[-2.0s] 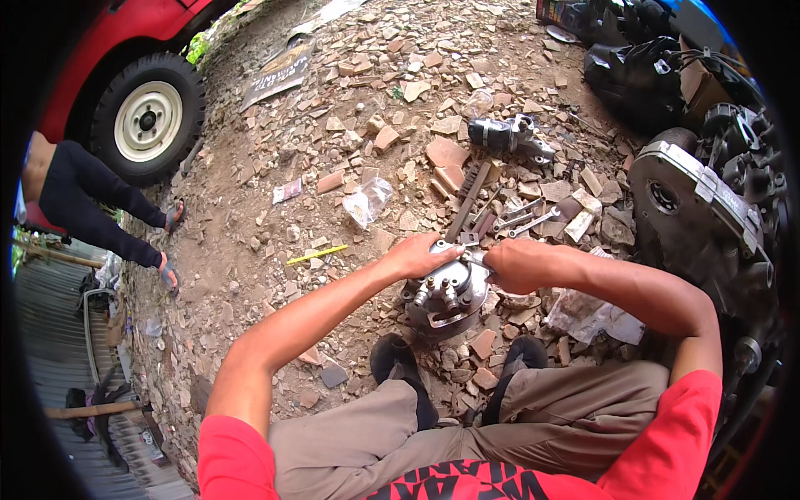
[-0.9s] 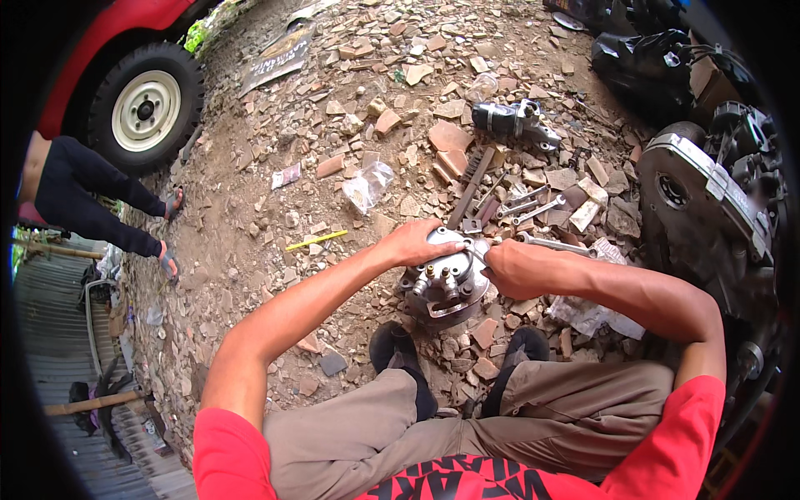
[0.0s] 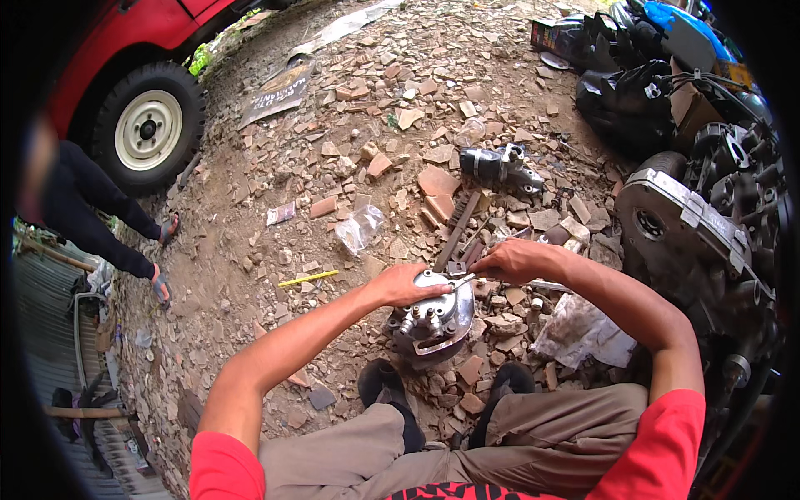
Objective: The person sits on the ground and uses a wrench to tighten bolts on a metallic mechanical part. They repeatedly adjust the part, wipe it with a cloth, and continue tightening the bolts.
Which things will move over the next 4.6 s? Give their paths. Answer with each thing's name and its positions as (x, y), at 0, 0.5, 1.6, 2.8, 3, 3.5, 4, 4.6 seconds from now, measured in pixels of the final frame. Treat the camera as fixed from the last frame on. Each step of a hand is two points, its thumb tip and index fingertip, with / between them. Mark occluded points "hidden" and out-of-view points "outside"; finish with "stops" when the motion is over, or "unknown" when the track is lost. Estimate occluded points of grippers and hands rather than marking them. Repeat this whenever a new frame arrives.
left hand: (449, 292)/(429, 278) (442, 286)/(427, 278) (433, 287)/(422, 286) (436, 348)/(420, 279) (439, 340)/(411, 279) (439, 367)/(428, 294) (436, 356)/(438, 310) (433, 358)/(437, 304)
right hand: (484, 276)/(473, 271) (485, 281)/(493, 281) (448, 311)/(459, 331) (456, 296)/(475, 312) (451, 301)/(481, 307) (450, 304)/(484, 297) (457, 306)/(484, 297) (452, 310)/(489, 312)

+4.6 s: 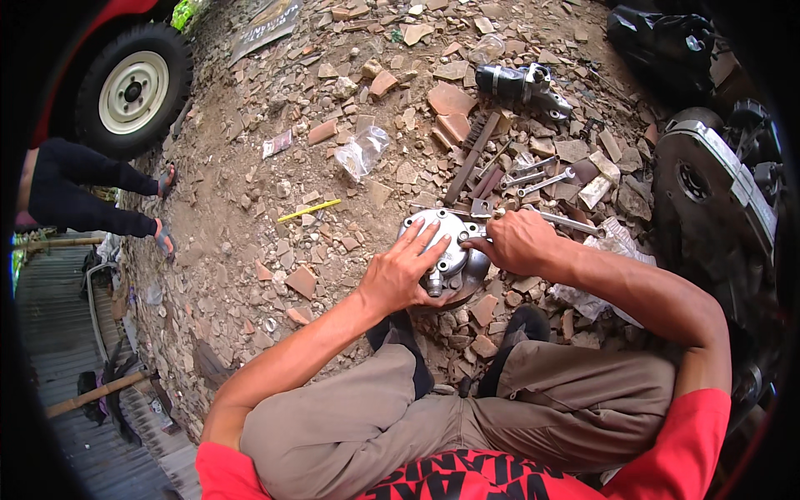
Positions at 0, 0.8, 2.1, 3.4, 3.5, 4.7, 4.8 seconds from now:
round silver mechanical part: (445, 256) (450, 254) (455, 256) (449, 257) (448, 258) (458, 272) (458, 272)
short silver wrench: hidden hidden (539, 215) (549, 231) stops
stained white cloth: (602, 278) (602, 278) (602, 278) (602, 278) (602, 278) (621, 272) (621, 273)
long dark bolt: hidden hidden hidden (533, 162) (533, 160) (495, 185) (507, 208)
left hand: (444, 298)/(449, 238) (447, 293)/(451, 240) (441, 292)/(448, 236) (434, 302)/(448, 240) (431, 300)/(446, 240) (498, 181)/(500, 181) (507, 205)/(507, 200)
right hand: (466, 245)/(508, 249) (473, 245)/(503, 229) (550, 232)/(552, 227) (518, 172)/(534, 177) (517, 165)/(532, 173) (541, 284)/(544, 274) (549, 285)/(548, 278)

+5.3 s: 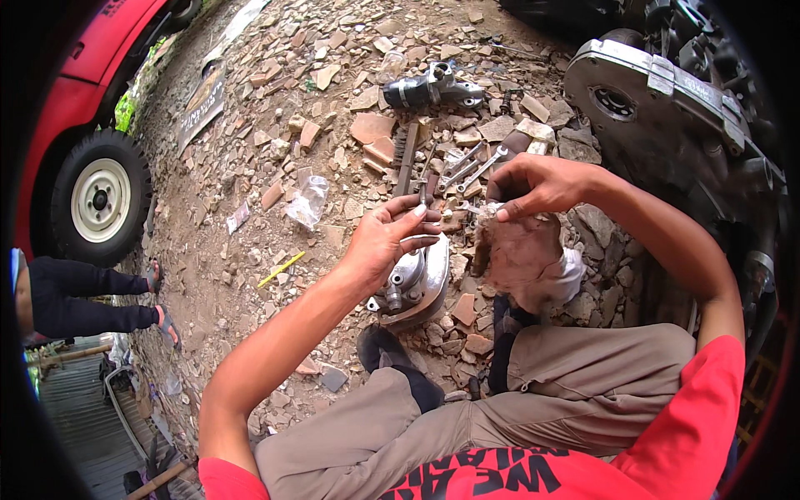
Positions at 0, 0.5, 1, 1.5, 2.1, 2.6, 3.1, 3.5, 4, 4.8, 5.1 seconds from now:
stained white cloth: (525, 256) (451, 278) (443, 283) (448, 286) (447, 294) (439, 300) (437, 302) (439, 301) (440, 297) (445, 284) (451, 269)
long dark bolt: (422, 197) (408, 231) (403, 226) hidden hidden hidden hidden hidden hidden (407, 245) (382, 234)
left hand: (425, 211)/(427, 201) (413, 235)/(418, 224) (408, 231)/(412, 227) (408, 244)/(406, 232) (411, 272)/(411, 263) (404, 270)/(401, 279) (402, 278)/(399, 275) (406, 271)/(405, 277) (407, 273)/(403, 271) (406, 256)/(411, 245) (382, 243)/(385, 225)
right hand: (495, 219)/(501, 216) (428, 230)/(433, 216) (424, 230)/(405, 209) (434, 244)/(430, 228) (433, 278)/(438, 261) (428, 285)/(429, 267) (421, 282)/(429, 267) (426, 277)/(426, 263) (427, 273)/(435, 262) (443, 256)/(414, 235) (449, 233)/(429, 210)

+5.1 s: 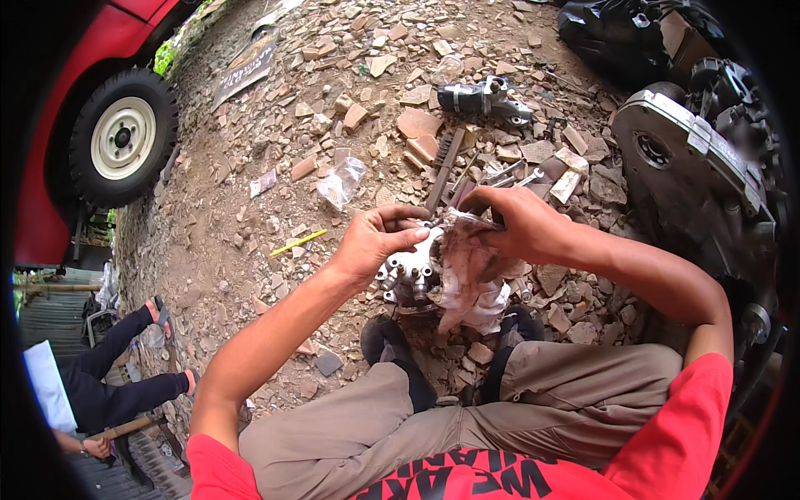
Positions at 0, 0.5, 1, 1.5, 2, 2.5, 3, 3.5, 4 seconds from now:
stained white cloth: (471, 275) (564, 260) stops
long dark bolt: (422, 225) (425, 202) (434, 237) (450, 196) (431, 223) (433, 221) (426, 222) stops
left hand: (422, 233)/(425, 216) (407, 212)/(413, 207) (424, 247)/(429, 242) (413, 245)/(407, 222) (426, 233)/(425, 220) (435, 231)/(430, 226) (429, 228)/(423, 223) stops
right hand: (487, 237)/(473, 211) (513, 207)/(512, 173) (448, 235)/(443, 222) (445, 207)/(438, 199) (440, 223)/(434, 215) (434, 227)/(448, 217) (444, 224)/(438, 215) (435, 227)/(435, 216) (444, 230)/(426, 217)

